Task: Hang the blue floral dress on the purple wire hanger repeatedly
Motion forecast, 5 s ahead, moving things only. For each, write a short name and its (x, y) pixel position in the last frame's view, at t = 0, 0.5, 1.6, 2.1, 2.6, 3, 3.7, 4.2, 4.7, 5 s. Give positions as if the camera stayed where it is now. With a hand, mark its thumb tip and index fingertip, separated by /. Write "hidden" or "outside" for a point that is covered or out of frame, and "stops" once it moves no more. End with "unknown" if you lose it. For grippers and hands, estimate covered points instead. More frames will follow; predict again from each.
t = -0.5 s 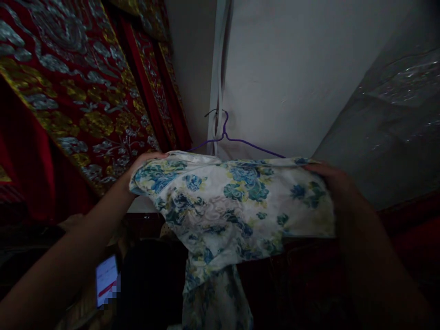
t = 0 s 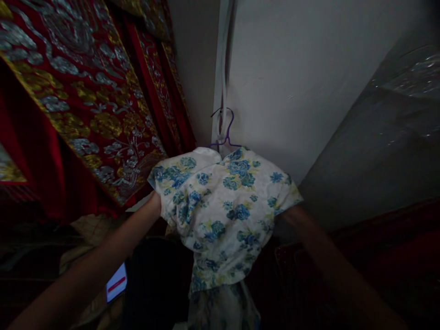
blue floral dress: hidden hidden (213, 251) (211, 237) (207, 224) (203, 265) (221, 234) (217, 243) (204, 244) (222, 229)
purple wire hanger: (227, 141) hidden (190, 176) (219, 149) stops

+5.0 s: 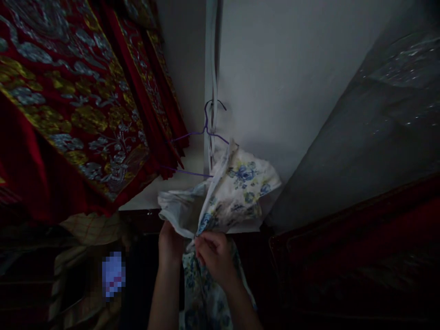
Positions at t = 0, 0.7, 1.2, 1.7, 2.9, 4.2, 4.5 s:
blue floral dress: (217, 222) (213, 263) (219, 267) (212, 254) (212, 234) (216, 223) (220, 214)
left hand: (174, 213)/(175, 213) (226, 214)/(229, 191) (218, 268)/(229, 255) (208, 224)/(206, 226) (166, 157)/(177, 147) (180, 146)/(180, 154) (173, 141)/(174, 153)

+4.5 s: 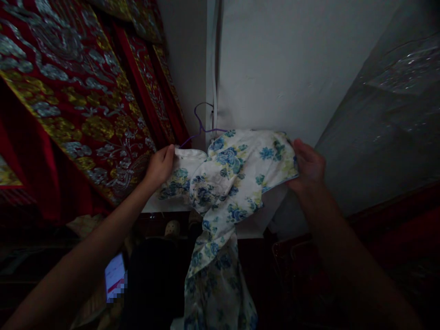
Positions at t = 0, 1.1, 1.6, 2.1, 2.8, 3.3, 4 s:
blue floral dress: (219, 220) (208, 228) (214, 233) (206, 245) (219, 235) (216, 239) (202, 242)
purple wire hanger: (203, 134) (225, 137) (219, 149) stops
left hand: (174, 148)/(175, 159) (174, 199)/(187, 198) (201, 236)/(194, 226) (186, 238)/(174, 224) (214, 247)/(218, 252) (216, 177)/(221, 163) (149, 197)/(151, 198)
right hand: (288, 139)/(262, 143) (247, 173)/(253, 140) (230, 213)/(231, 205) (220, 231)/(222, 246) (228, 192)/(229, 206) (226, 165)/(224, 180) (207, 227)/(208, 246)

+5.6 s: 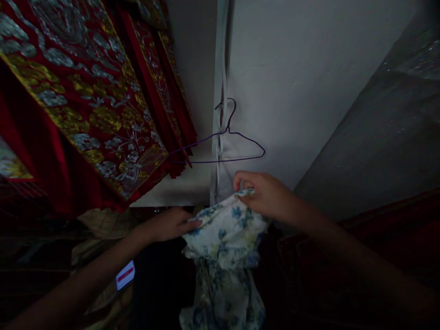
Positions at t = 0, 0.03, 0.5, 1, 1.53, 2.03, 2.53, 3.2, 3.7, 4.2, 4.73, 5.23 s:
blue floral dress: (223, 252) (222, 249) (217, 243) (220, 240) (231, 226) (230, 221) (233, 214) (207, 265) (217, 246) (219, 226) (208, 231) (219, 247)
purple wire hanger: (224, 143) (224, 143) (224, 143) (224, 143) (224, 143) (224, 143) (224, 143) (178, 194) (181, 182) (226, 147) stops
left hand: (197, 223)/(189, 228) (197, 223)/(189, 228) (175, 212)/(174, 211) (192, 163)/(201, 152) (182, 149)/(184, 145) (188, 147)/(188, 156) (181, 148)/(185, 153) (193, 221)/(199, 223) (170, 173)/(166, 158) (219, 213)/(224, 201) (233, 251)/(242, 238) (235, 195)/(217, 178)
right hand: (239, 200)/(237, 195) (242, 189)/(238, 183) (242, 181)/(238, 182) (245, 198)/(235, 192) (300, 168)/(304, 180) unknown

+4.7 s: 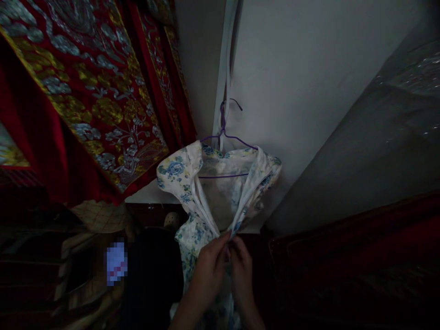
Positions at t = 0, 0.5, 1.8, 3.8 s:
blue floral dress: (203, 229) (213, 244) (222, 222) (220, 247)
left hand: (227, 249)/(236, 237) (232, 194)/(215, 177) (220, 181)/(202, 157) (189, 252)/(188, 244)
right hand: (230, 248)/(228, 243) (214, 231)/(208, 231) (353, 167)/(332, 177) (235, 214)/(226, 216)

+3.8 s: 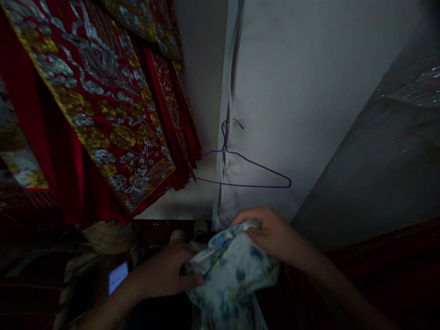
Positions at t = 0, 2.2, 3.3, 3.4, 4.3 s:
blue floral dress: (230, 270) (228, 236) (215, 257) (219, 241) (220, 242)
purple wire hanger: (230, 165) (230, 165) (242, 184) (255, 167) (233, 161)
left hand: (197, 276)/(196, 266) (168, 156)/(182, 166) unknown
right hand: (245, 233)/(235, 235) (319, 165)/(289, 166) (258, 224)/(269, 192) (267, 208)/(279, 177) (229, 237)/(229, 254)

